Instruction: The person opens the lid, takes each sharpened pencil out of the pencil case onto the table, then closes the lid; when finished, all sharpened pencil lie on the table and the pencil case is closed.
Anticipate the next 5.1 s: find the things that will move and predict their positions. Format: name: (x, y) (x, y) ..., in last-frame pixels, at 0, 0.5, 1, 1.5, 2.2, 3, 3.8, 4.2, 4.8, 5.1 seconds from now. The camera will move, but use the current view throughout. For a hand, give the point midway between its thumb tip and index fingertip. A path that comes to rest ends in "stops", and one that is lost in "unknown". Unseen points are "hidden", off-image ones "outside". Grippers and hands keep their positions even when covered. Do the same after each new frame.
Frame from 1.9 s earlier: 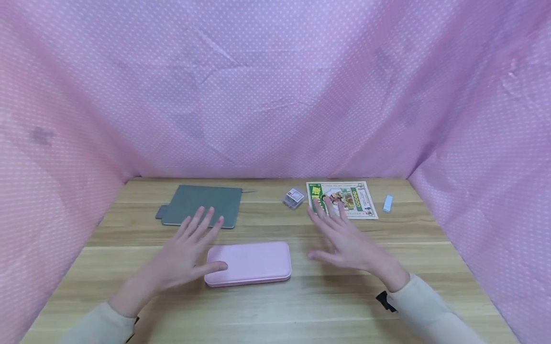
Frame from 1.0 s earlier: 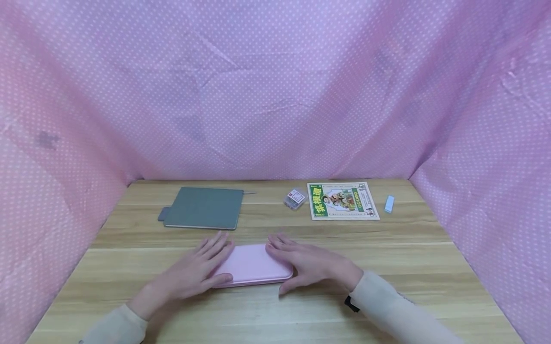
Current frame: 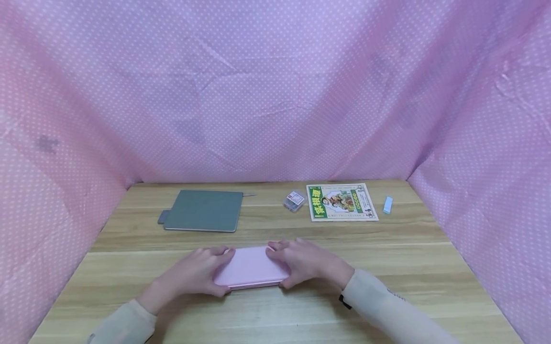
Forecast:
left hand: (230, 272) (230, 273) (228, 273) (229, 273) (229, 270) (214, 256) stops
right hand: (270, 272) (270, 272) (269, 272) (270, 272) (270, 267) (277, 224) (287, 247) (287, 260) stops

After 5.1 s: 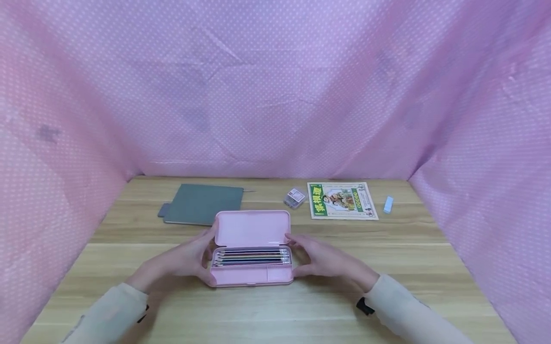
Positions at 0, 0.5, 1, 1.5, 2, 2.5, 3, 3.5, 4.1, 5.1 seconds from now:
teal striped pencil: hidden hidden hidden hidden (249, 260) (251, 261) (250, 261) (251, 264) (282, 244) (346, 231)
right hand: (287, 255) (272, 253) (265, 254) (265, 255) (266, 265) (267, 264) (267, 266) (268, 266) (299, 251) (359, 236)

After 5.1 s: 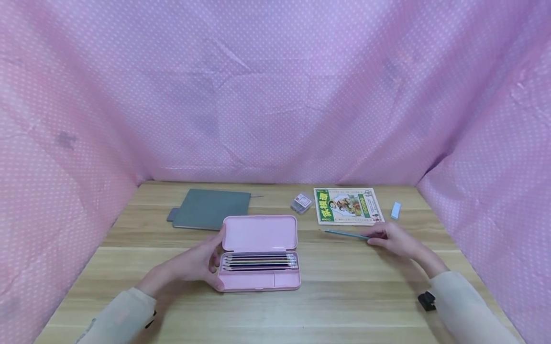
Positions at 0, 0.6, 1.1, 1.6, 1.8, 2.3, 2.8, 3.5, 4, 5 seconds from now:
right hand: (366, 241) (366, 240) (366, 240) (367, 239) (366, 237) (344, 233) (310, 249) (279, 263) (272, 263) (272, 265)

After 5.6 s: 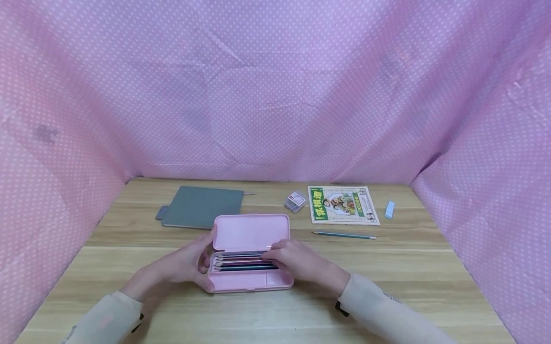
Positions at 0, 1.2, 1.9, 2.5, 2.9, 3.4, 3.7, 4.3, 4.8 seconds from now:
red striped pencil: (249, 261) (283, 242) (332, 233) (346, 241) stops
right hand: (263, 263) (300, 245) (346, 239) (357, 244) (358, 245) (359, 245) (359, 244) (361, 242) (361, 238)

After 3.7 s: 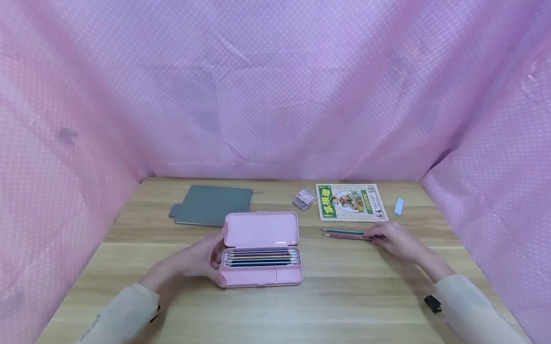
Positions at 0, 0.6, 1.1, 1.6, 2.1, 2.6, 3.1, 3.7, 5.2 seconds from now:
right hand: (368, 241) (369, 239) (370, 236) (353, 228) (307, 240) (281, 250) (276, 256) (276, 257) (275, 261)

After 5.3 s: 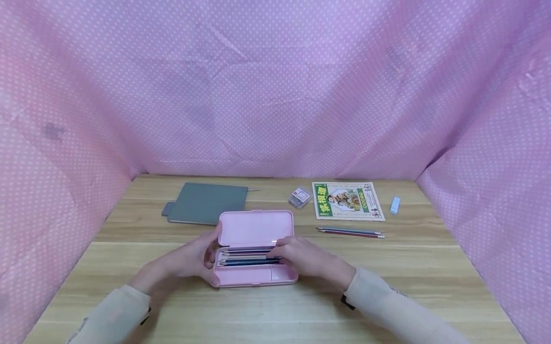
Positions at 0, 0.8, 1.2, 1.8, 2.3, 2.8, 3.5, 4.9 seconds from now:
dark blue striped pencil: (252, 253) (256, 251) (291, 234) (342, 233) (350, 238) stops
right hand: (271, 262) (276, 255) (309, 238) (358, 237) (364, 241) (367, 243) (372, 241) (290, 249)

